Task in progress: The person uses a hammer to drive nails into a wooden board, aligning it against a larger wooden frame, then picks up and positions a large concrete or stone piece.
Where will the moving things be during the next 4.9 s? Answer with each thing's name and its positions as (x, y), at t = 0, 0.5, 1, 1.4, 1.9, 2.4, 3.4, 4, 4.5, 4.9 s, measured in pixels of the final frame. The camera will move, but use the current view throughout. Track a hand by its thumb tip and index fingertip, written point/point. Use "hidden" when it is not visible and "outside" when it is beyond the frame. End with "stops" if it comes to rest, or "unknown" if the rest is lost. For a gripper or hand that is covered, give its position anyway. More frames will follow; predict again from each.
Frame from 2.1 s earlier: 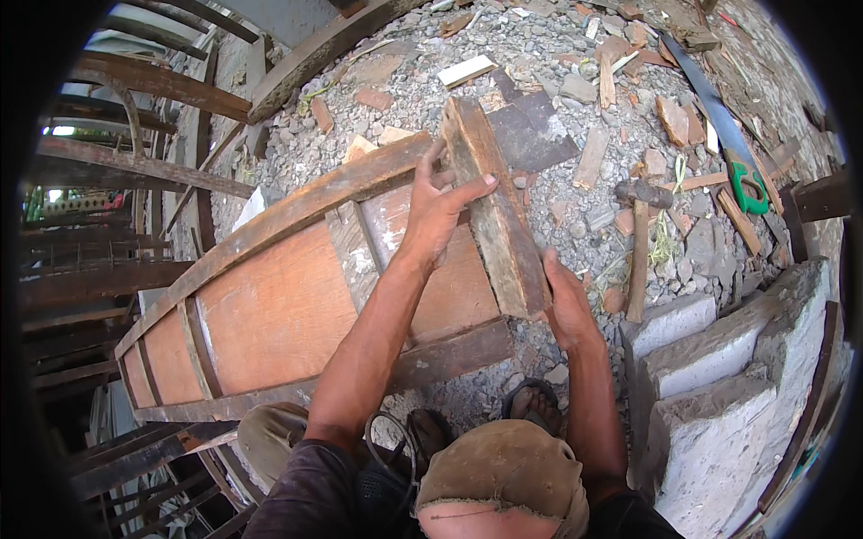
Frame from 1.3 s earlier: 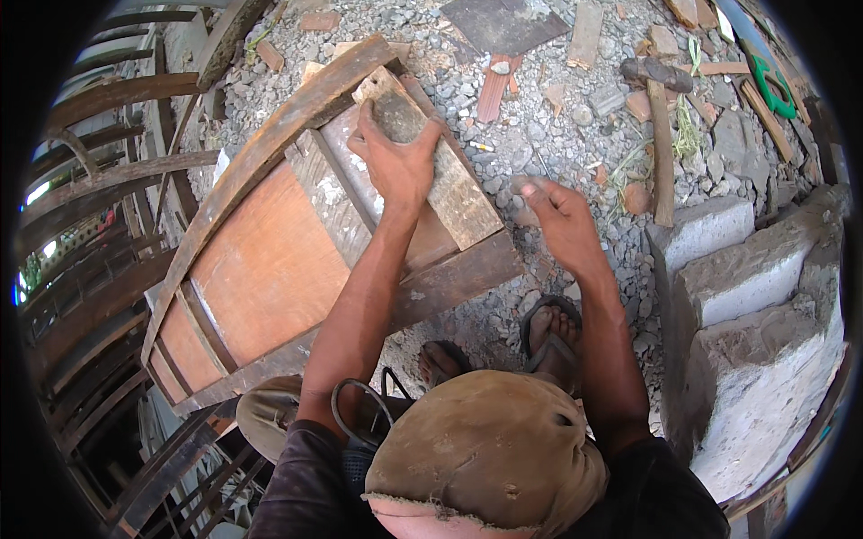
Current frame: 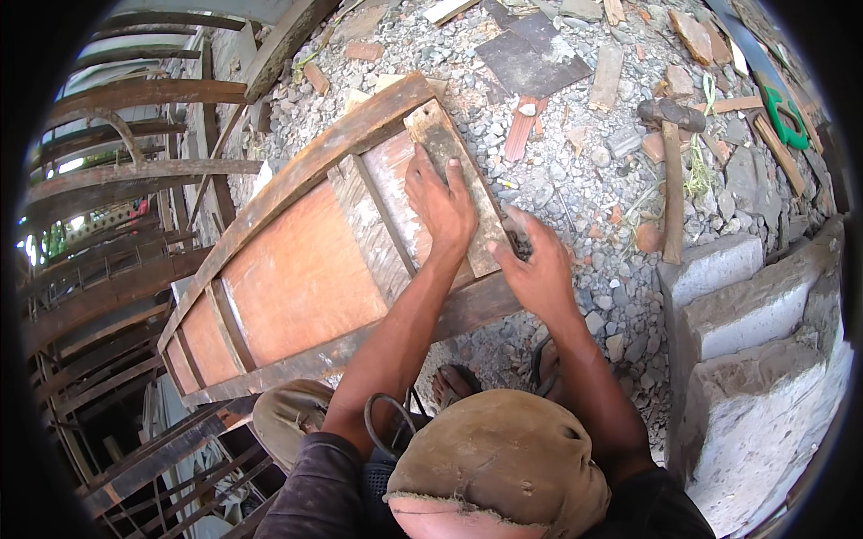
short weathered wooden board: (465, 186) (473, 191) (473, 194) (475, 188) (471, 187) (476, 189) (461, 196) (468, 189) (473, 199) (471, 202)
wooden-handled hammer: (673, 164) (673, 164) (673, 164) (680, 158) (537, 108) (493, 118) (583, 185) (583, 185) (583, 185) (576, 174)
left hand: (463, 162)/(423, 145) (465, 159)/(423, 140) (460, 160)/(420, 141) (458, 161)/(419, 142) (457, 164)/(415, 149) (455, 162)/(422, 147) (452, 168)/(444, 162) (478, 171)/(420, 157) (480, 155)/(413, 130) (467, 149)/(417, 130)
right hand: (504, 247)/(515, 212) (546, 232)/(559, 206) (571, 212)/(588, 191) (655, 177)/(685, 156) (535, 142)/(541, 117) (486, 141)/(491, 124) (473, 235)/(493, 202) (488, 220)/(502, 194) (535, 199)/(556, 160) (579, 194)/(590, 172)

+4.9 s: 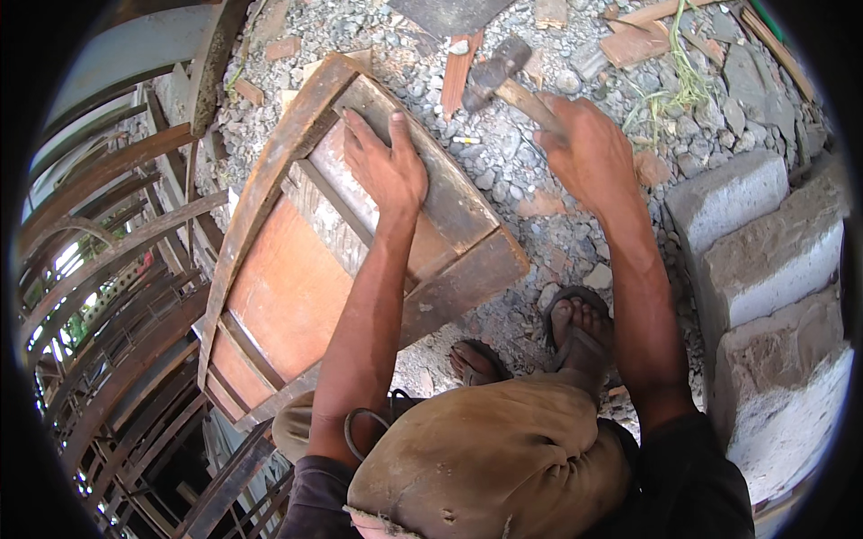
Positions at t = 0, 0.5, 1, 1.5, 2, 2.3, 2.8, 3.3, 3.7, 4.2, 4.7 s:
short weathered wooden board: (429, 172) (428, 168) (422, 162) (369, 100) (376, 110) (382, 107) (428, 161) (431, 158) (431, 159) (428, 162) (425, 165)
wooden-handled hammer: (537, 110) (533, 193) (494, 98) (316, 121) (319, 162) (326, 154) (470, 51) (550, 133) (571, 198) (573, 207) (578, 140)
left hand: (404, 117)/(347, 114) (395, 117)/(346, 112) (395, 119)/(346, 117) (407, 136)/(359, 129) (430, 155)/(399, 140) (431, 154)/(402, 139) (390, 117)/(357, 124) (389, 116)/(346, 114) (387, 119)/(346, 117) (386, 116)/(345, 114) (385, 125)/(342, 122)
right hand: (546, 133)/(553, 104) (538, 226)/(542, 226) (485, 116)/(482, 123) (330, 141)/(339, 137) (367, 171)/(367, 171) (370, 170)/(365, 171) (479, 88)/(483, 76) (559, 171)/(566, 137) (573, 228)/(576, 195) (570, 245)/(581, 198) (500, 170)/(510, 120)

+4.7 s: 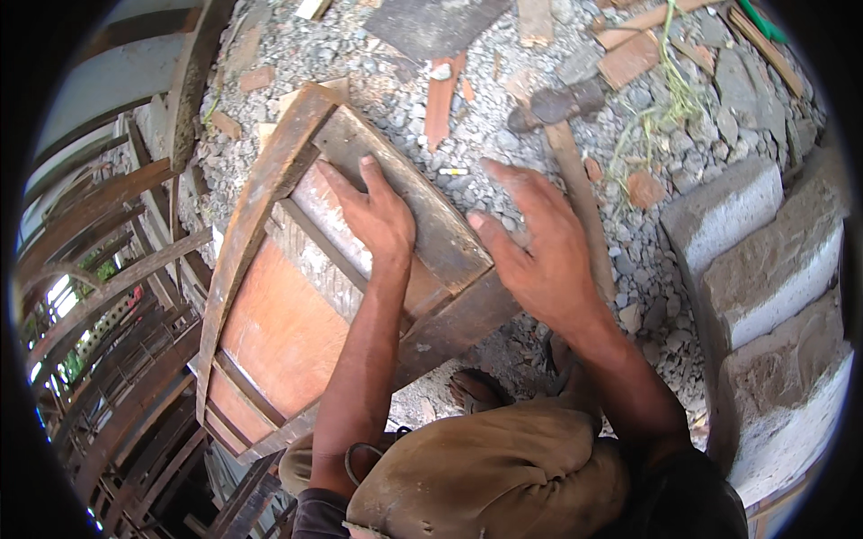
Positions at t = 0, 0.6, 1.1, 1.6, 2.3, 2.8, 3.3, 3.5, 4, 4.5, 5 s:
short weathered wooden board: (411, 199) (434, 214) (435, 189) (430, 191) (427, 195) (419, 194) (413, 187) (415, 191) (415, 188) (412, 187) (417, 194)
left hand: (367, 161)/(322, 159) (379, 159)/(334, 160) (376, 155)/(333, 155) (373, 158)/(331, 159) (400, 147)/(360, 133) (407, 151)/(359, 136) (388, 158)/(357, 136) (384, 160)/(355, 135) (383, 161)/(357, 137) (385, 163)/(357, 137) (414, 148)/(348, 134)
right hand: (491, 207)/(499, 153) (350, 124)/(367, 115) (341, 100)/(360, 100) (354, 119)/(366, 118) outside (616, 19)/(607, 11) (403, 111)/(395, 107) (407, 112)/(398, 108) (409, 84)/(403, 81) (349, 78)/(349, 67) (319, 98)/(368, 89)

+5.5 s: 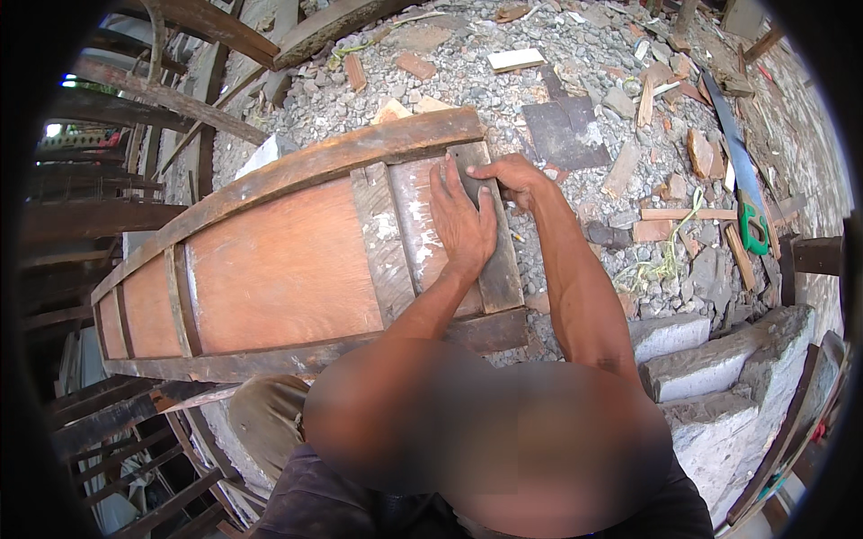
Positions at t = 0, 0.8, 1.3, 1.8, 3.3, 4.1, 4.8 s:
short weathered wooden board: (494, 232) (496, 221) (474, 146) (527, 262) (521, 195) hidden hidden
large wood-framed plywood panel: (303, 263) (304, 256) (219, 235) (132, 337) (292, 259) (239, 377) (319, 362)
left hand: (483, 193)/(444, 158) (327, 110)/(305, 136) (139, 57)/(142, 100) unknown
right hand: (467, 172)/(481, 174) (473, 157)/(476, 154) (428, 31)/(445, 10) unknown

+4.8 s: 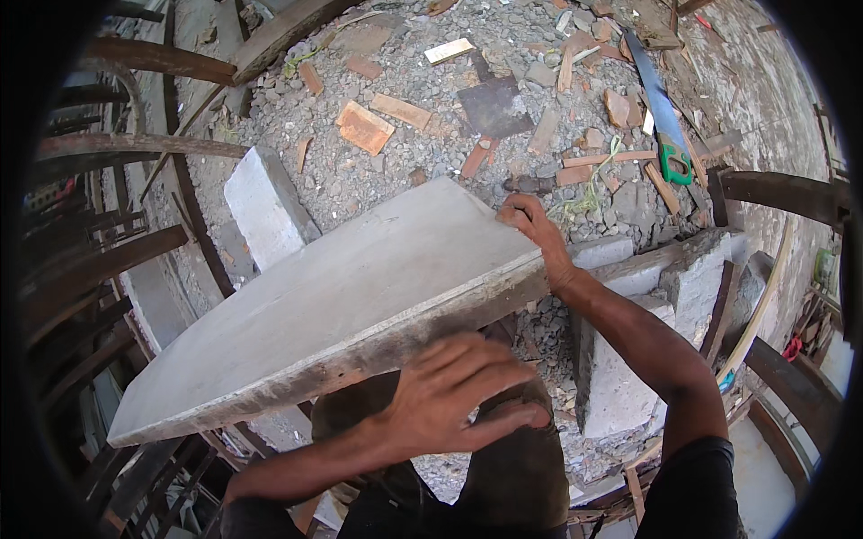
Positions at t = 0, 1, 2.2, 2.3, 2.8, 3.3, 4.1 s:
short weathered wooden board: hidden hidden (478, 230) (490, 256) hidden hidden hidden
large wood-framed plywood panel: (344, 310) (413, 282) (321, 308) (318, 330) (275, 367) (245, 374) (280, 206)
left hand: (506, 410)/(515, 335) (455, 205)/(438, 196) (361, 189)/(347, 192) (370, 192)/(341, 206) (332, 192)/(325, 219) (264, 256)/(261, 278) (181, 146)/(184, 169)
right hand: (505, 235)/(496, 217) (494, 248)/(465, 243) (481, 233)/(443, 254) (495, 244)/(448, 271) (471, 318)/(474, 314) (464, 279)/(487, 270) (434, 188)/(441, 154)

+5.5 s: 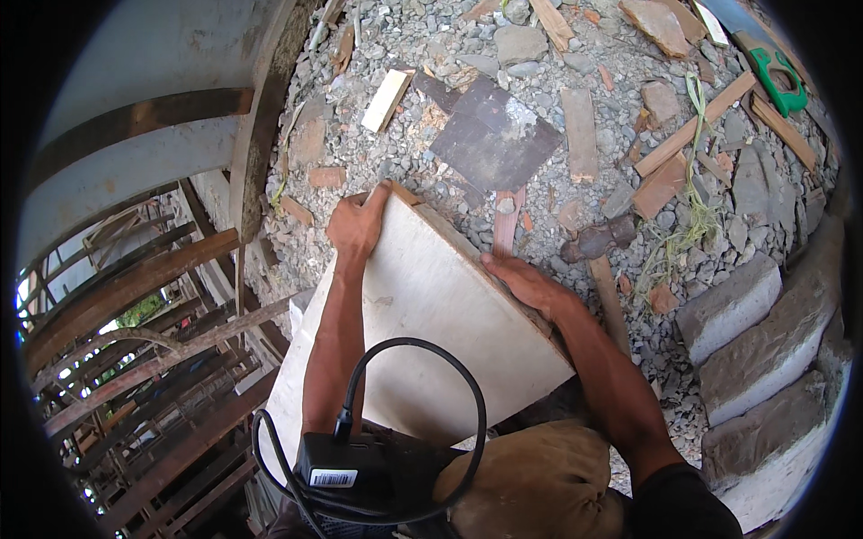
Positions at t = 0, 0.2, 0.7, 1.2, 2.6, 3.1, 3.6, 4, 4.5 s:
large wood-framed plywood panel: (398, 337) (397, 335) (407, 346) (427, 335) (395, 333) (378, 357) (363, 358) (371, 358) (373, 350)
large grey concrete block: (762, 451) (762, 451) (762, 451) (762, 451) (726, 512) (606, 154) (491, 207) (488, 234) (488, 234)
left hand: (387, 184)/(372, 210) (387, 184)/(374, 207) (505, 250)/(450, 258) (496, 250)/(451, 246) (481, 225)/(446, 219) (456, 228)/(431, 223) (418, 227)/(396, 225) (427, 228)/(399, 231) (374, 211)/(332, 175)
right hand: (482, 255)/(480, 265) (481, 254)/(476, 274) (460, 257)/(448, 255) outside/(718, 531) unknown

